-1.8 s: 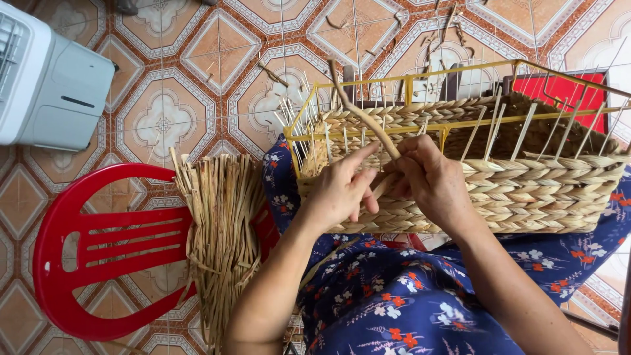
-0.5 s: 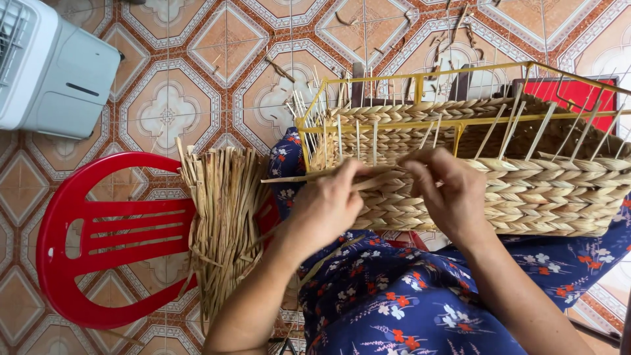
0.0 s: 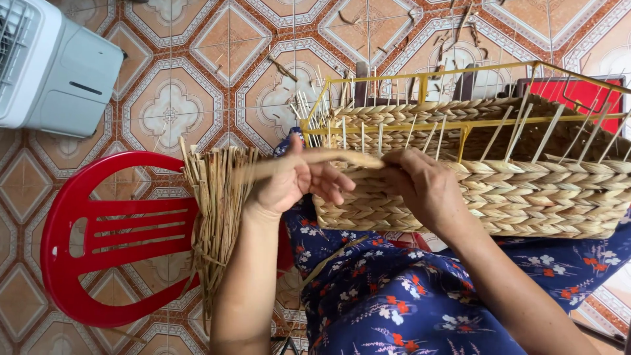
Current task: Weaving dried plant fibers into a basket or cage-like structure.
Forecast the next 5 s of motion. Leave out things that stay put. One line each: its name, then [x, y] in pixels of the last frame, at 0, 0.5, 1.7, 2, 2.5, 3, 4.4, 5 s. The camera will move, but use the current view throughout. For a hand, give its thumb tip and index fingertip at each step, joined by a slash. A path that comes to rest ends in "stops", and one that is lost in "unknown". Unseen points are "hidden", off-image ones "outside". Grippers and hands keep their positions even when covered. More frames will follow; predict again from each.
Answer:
woven basket with yellow wire frame: [471, 168] [471, 167] [472, 166] [471, 167] [469, 168] [443, 170] [428, 167] [448, 172]
long dried fiber strand: hidden hidden hidden hidden hidden hidden [113, 180] [326, 180]
short dried fiber strand: [311, 160] [392, 119] [335, 159] [351, 125] [311, 169] [327, 217] [332, 206] [334, 203]
thin short dried fiber strand: hidden [292, 162] hidden hidden hidden [327, 169] [324, 164] [360, 170]
left hand: [301, 139]/[349, 160] [385, 171]/[387, 167] [299, 151]/[341, 168] [357, 161]/[370, 142] [362, 175]/[357, 151] [271, 164]/[276, 151] [8, 127]/[12, 120] [330, 188]/[329, 173]
right hand: [387, 172]/[387, 163] [398, 159]/[399, 153] [376, 170]/[373, 157] [381, 158]/[381, 150] [372, 165]/[367, 159] [384, 166]/[386, 157] [410, 168]/[402, 163] [378, 173]/[379, 145]

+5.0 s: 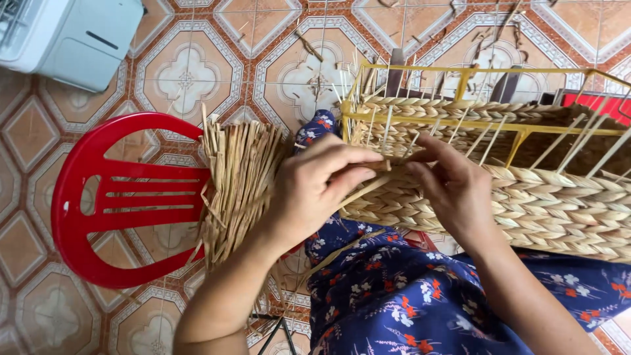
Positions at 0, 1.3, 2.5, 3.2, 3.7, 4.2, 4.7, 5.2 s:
woven basket with yellow wire frame: [491, 176] [505, 171] stops
long dried fiber strand: [370, 166] [387, 169] [331, 209] [230, 224] [267, 210] [302, 244] [189, 140] [347, 163]
short dried fiber strand: [363, 191] hidden [362, 171] [359, 193] [358, 208] [357, 202] [356, 197] [359, 168]
thin short dried fiber strand: [396, 161] [318, 153] [296, 148] [344, 130] [381, 117] [358, 131] hidden hidden
left hand: [372, 174]/[376, 158] [372, 178]/[390, 162] [352, 158]/[349, 158] [349, 174]/[349, 166] [373, 157]/[376, 142] [394, 187]/[395, 165] [341, 155]/[336, 151] [346, 172]/[351, 159]
right hand: [415, 166]/[420, 138] [431, 148]/[435, 141] [394, 161]/[400, 155] [377, 176]/[382, 140] [393, 152]/[393, 143] [387, 153]/[387, 142] [391, 148]/[389, 147] [416, 150]/[414, 149]

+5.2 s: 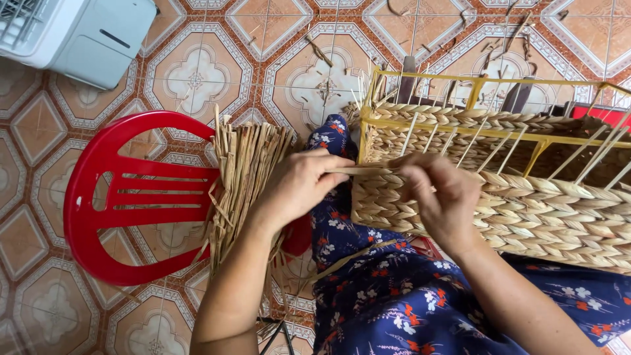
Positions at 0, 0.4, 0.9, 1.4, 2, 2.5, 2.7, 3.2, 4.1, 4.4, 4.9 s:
woven basket with yellow wire frame: [498, 179] [496, 179] [493, 180] [492, 177] [489, 174] [487, 177] [486, 177] [497, 178] [471, 200] [492, 206] [515, 228]
long dried fiber strand: [345, 171] [300, 198] [324, 221] [332, 225] [324, 223] [321, 242] [253, 242] [331, 261] [512, 304] [532, 319] [474, 300]
short dried fiber strand: [357, 176] [361, 154] [365, 126] [350, 141] [333, 159] [326, 158] hidden hidden hidden [620, 308] [608, 307]
left hand: [345, 180]/[350, 166] [344, 172]/[350, 160] [354, 155]/[363, 148] [348, 155]/[353, 152] [310, 157]/[312, 158] [356, 189]/[347, 177] [349, 173]/[348, 154] [355, 156]/[356, 151] [324, 181]/[331, 150] [343, 234]/[340, 204] [368, 240]/[366, 228]
right hand: [413, 160]/[410, 159] [369, 176]/[370, 155] [376, 158]/[375, 150] [398, 162]/[389, 154] [374, 164]/[372, 151] [374, 165]/[371, 154] [375, 165]/[372, 155] [357, 154]/[370, 147] outside outside outside

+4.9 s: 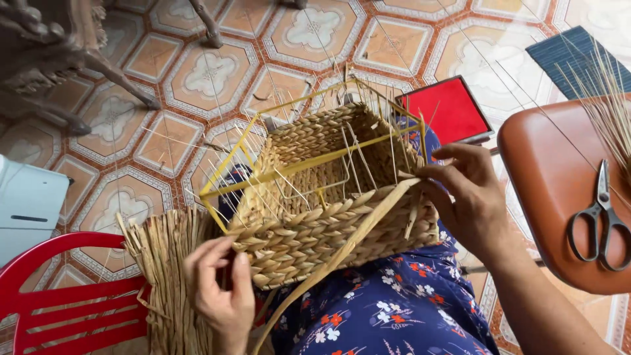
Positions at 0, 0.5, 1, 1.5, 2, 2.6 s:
long dried fiber strand: [335, 258] [353, 266] [328, 261] [256, 239] [255, 269] [378, 184]
short dried fiber strand: [412, 215] [414, 225] [416, 227] [401, 229] [406, 220] hidden
left hand: [244, 253]/[234, 243] [401, 203]/[408, 176] [413, 214]/[417, 189] [351, 208]/[354, 207] [401, 241]/[372, 190] [361, 205]/[373, 173]
right hand: [422, 183]/[423, 170] [423, 189]/[426, 177] [419, 183]/[410, 172] [407, 201]/[407, 180] [419, 173]/[432, 155] [403, 184]/[400, 172]

